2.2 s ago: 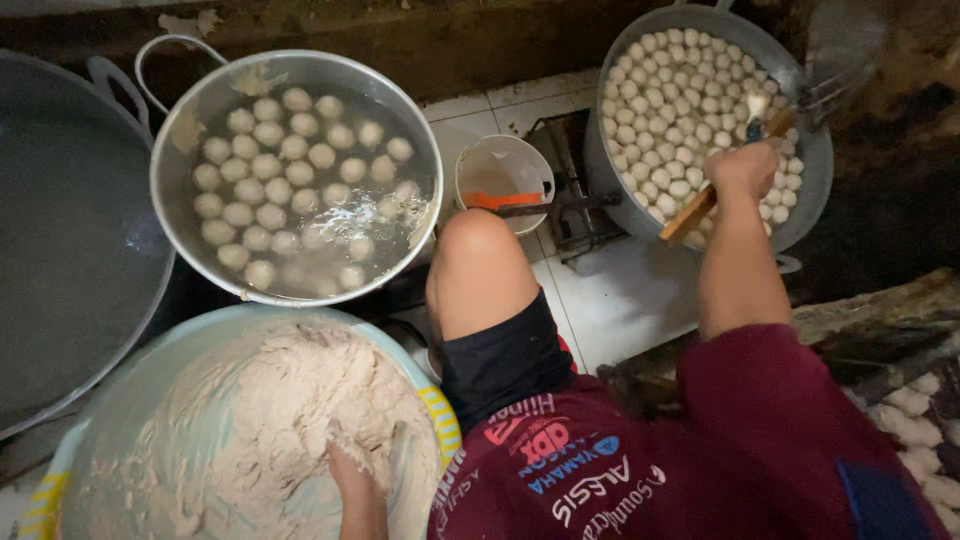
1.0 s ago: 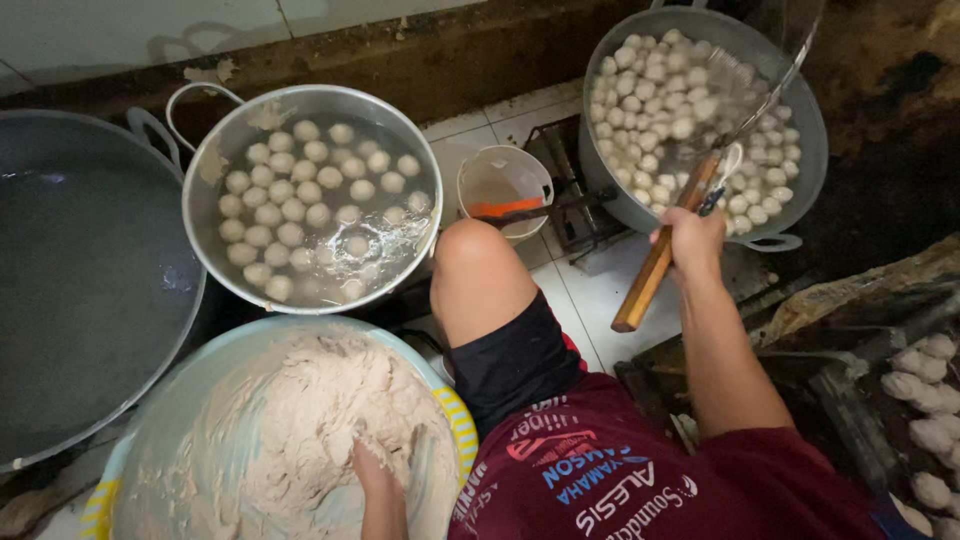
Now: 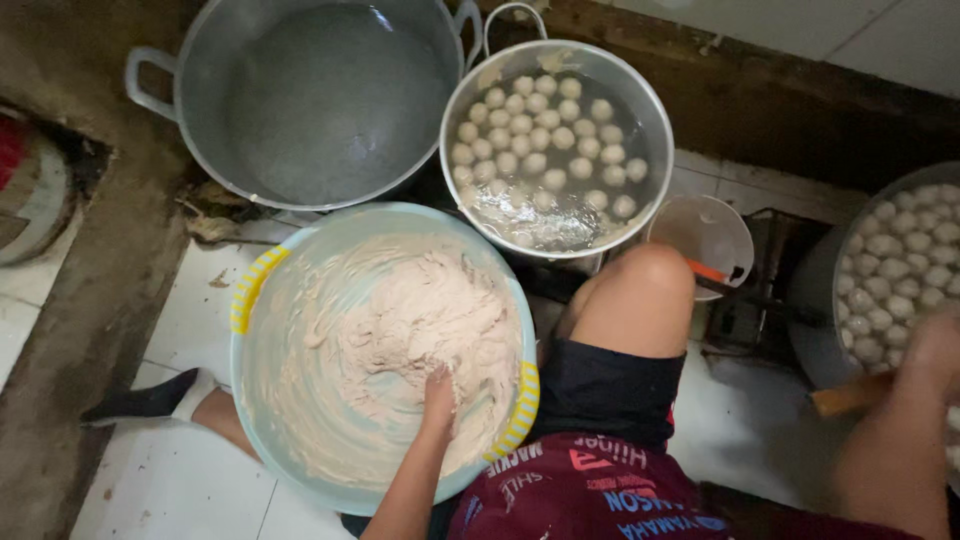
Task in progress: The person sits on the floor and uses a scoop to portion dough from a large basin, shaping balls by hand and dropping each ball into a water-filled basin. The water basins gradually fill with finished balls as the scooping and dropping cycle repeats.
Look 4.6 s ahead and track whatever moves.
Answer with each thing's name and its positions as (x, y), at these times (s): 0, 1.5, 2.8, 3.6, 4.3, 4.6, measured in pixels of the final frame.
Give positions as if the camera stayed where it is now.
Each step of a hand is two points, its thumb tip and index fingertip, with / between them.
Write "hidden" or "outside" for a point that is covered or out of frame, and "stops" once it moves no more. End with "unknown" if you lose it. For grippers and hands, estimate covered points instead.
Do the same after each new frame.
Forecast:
small scoop with black handle: hidden (540, 186) (542, 199) (535, 228) (536, 216) (536, 236)
wire skimmer with wooden handle: (885, 387) hidden (841, 226) stops
mass of pale dough: (435, 318) (442, 297) (429, 273) (429, 265) (428, 259) (432, 267)
left hand: (450, 348)/(454, 344) (358, 271)/(333, 289) (503, 242)/(491, 251) (524, 239)/(512, 241) (528, 232)/(520, 239) (530, 250)/(509, 250)
right hand: (928, 268)/(938, 278) (561, 190)/(553, 181) (570, 209)/(551, 194) (565, 231)/(544, 221) (563, 228)/(546, 207) (567, 242)/(545, 234)

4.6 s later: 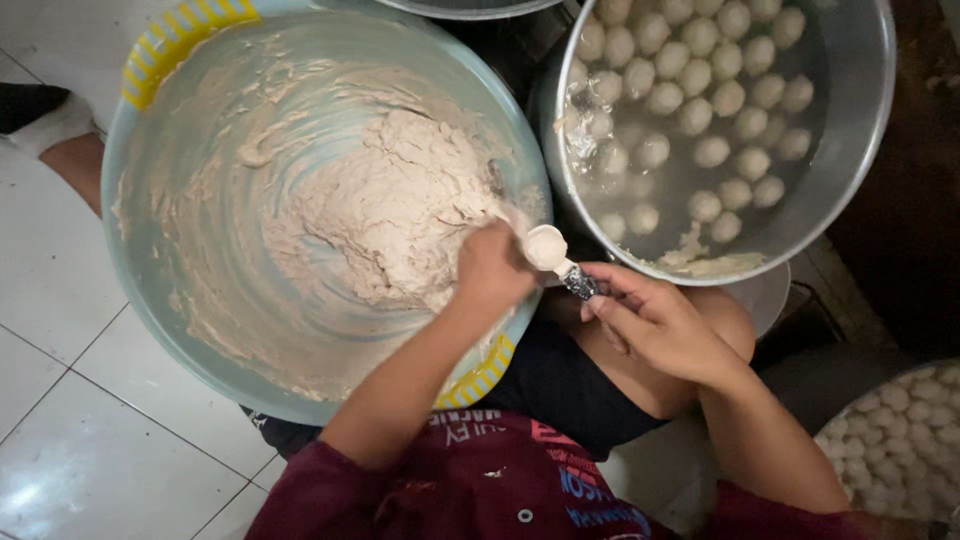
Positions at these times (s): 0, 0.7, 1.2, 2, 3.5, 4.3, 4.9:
small scoop with black handle: (564, 267) (699, 180) (572, 268) (589, 257) (573, 257) (589, 246) (595, 241)
left hand: (541, 256)/(517, 239) (541, 242)/(530, 235) (559, 258)/(546, 244) (561, 245)/(538, 242) (565, 245)/(548, 236) (555, 240)/(534, 231) (432, 258)/(408, 276)
right hand: (598, 306)/(576, 269) (698, 224)/(715, 189) (605, 308)/(590, 269) (618, 298)/(612, 250) (605, 297)/(594, 256) (618, 288)/(613, 240) (632, 279)/(608, 243)

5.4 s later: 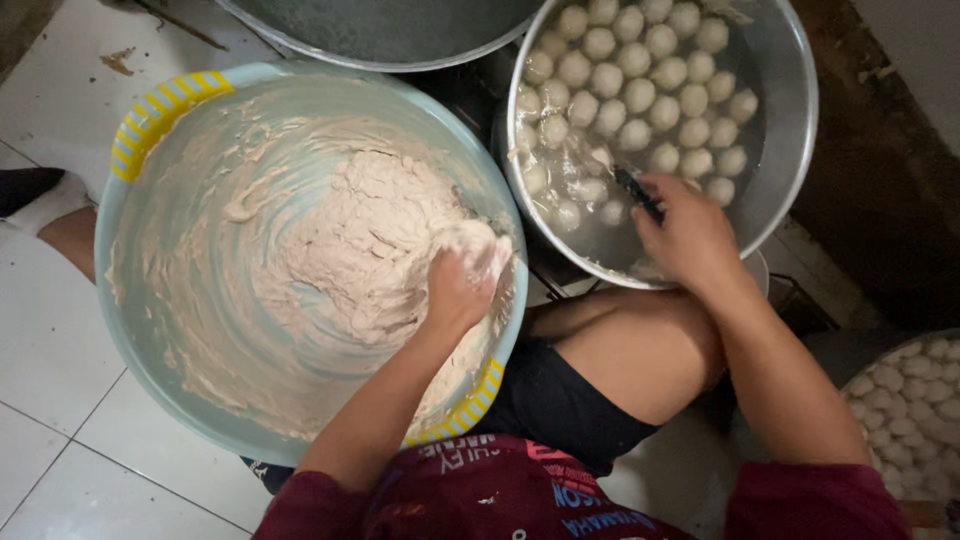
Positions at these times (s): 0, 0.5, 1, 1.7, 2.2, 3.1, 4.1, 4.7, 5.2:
small scoop with black handle: (622, 179) (547, 262) (609, 214) (541, 283) (617, 184) (561, 259) (540, 271) (610, 174) (551, 260)
left hand: (497, 259)/(491, 249) (536, 262)/(511, 250) (496, 247)/(481, 249) (532, 264)/(509, 259) (483, 239)/(460, 239) (505, 252)/(485, 236) (483, 258)/(459, 253) (484, 261)/(472, 253) (536, 261)/(521, 248)
right hand: (638, 209)/(643, 176) (582, 299)/(577, 262) (634, 249)/(632, 210) (576, 315)/(554, 275) (632, 218)/(635, 177) (596, 298)/(576, 255) (579, 304)/(552, 272) (627, 213)/(630, 168) (583, 299)/(570, 256)

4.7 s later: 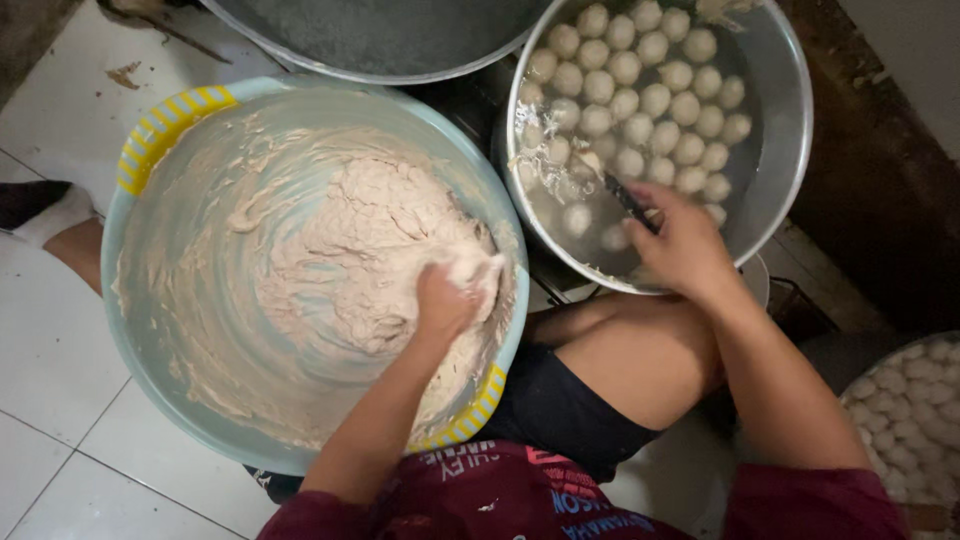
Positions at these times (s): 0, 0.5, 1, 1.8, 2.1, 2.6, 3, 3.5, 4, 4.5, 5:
small scoop with black handle: (612, 185) (554, 271) (602, 219) (540, 285) (592, 212) (618, 199) (540, 275) (616, 204) (543, 280) (623, 201) (543, 281)
left hand: (487, 271)/(475, 263) (539, 271)/(525, 259) (502, 259)/(494, 264) (505, 286)/(476, 271) (404, 272)/(370, 284) (519, 244)/(503, 246) (529, 268)/(516, 256) (513, 253)/(501, 260) (521, 267)/(510, 265) (510, 256)/(499, 267) (529, 274)/(511, 262)
right hand: (630, 223)/(632, 179) (587, 310)/(574, 268) (625, 257)/(617, 209) (579, 316)/(554, 284) (619, 250)/(605, 217) (638, 250)/(628, 223) (579, 307)/(561, 274) (636, 245)/(632, 209) (582, 312)/(558, 275) (641, 249)/(637, 206) (583, 313)/(559, 277)

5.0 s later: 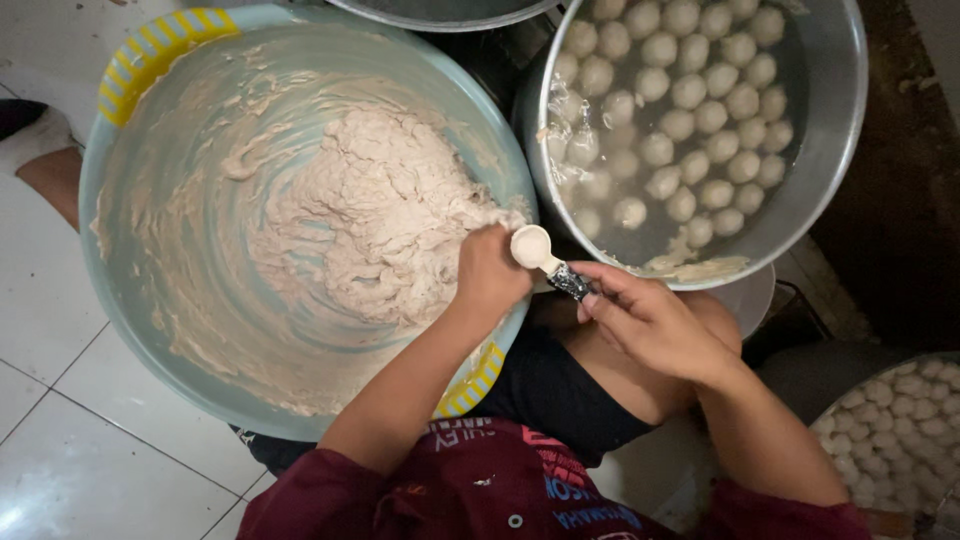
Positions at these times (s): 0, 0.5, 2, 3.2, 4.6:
small scoop with black handle: (552, 267) (660, 185) (653, 181) (580, 246) (552, 268)
left hand: (536, 256)/(519, 242) (512, 237)/(504, 245) (531, 238)/(519, 226) (536, 235)/(517, 240) (538, 264)/(505, 253)
right hand: (590, 304)/(569, 265) (665, 227)/(666, 181) (661, 237)/(655, 208) (617, 287)/(608, 236) (585, 304)/(566, 266)

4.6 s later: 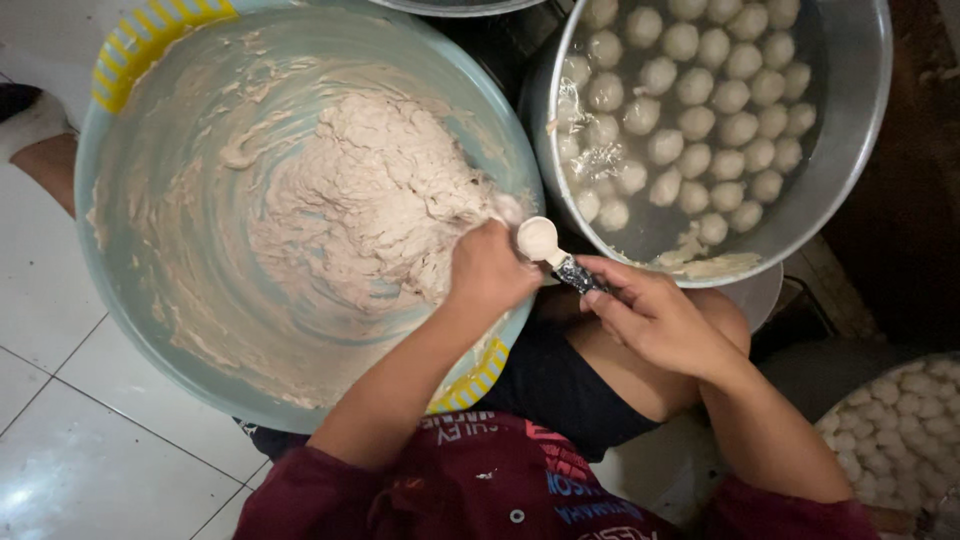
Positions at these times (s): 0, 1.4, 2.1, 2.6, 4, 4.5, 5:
small scoop with black handle: (559, 261) (564, 259) (576, 264) (565, 268) (619, 209) (662, 201) (577, 253)
left hand: (544, 257)/(511, 245) (525, 232)/(508, 238) (546, 249)/(527, 241) (423, 229)/(395, 229) (484, 233)/(440, 242) (540, 231)/(519, 244) (528, 249)/(521, 241)
right hand: (593, 298)/(573, 260) (605, 298)/(587, 259) (604, 310)/(597, 256) (601, 315)/(582, 271) (644, 253)/(629, 220) (674, 250)/(667, 219) (618, 291)/(597, 256)

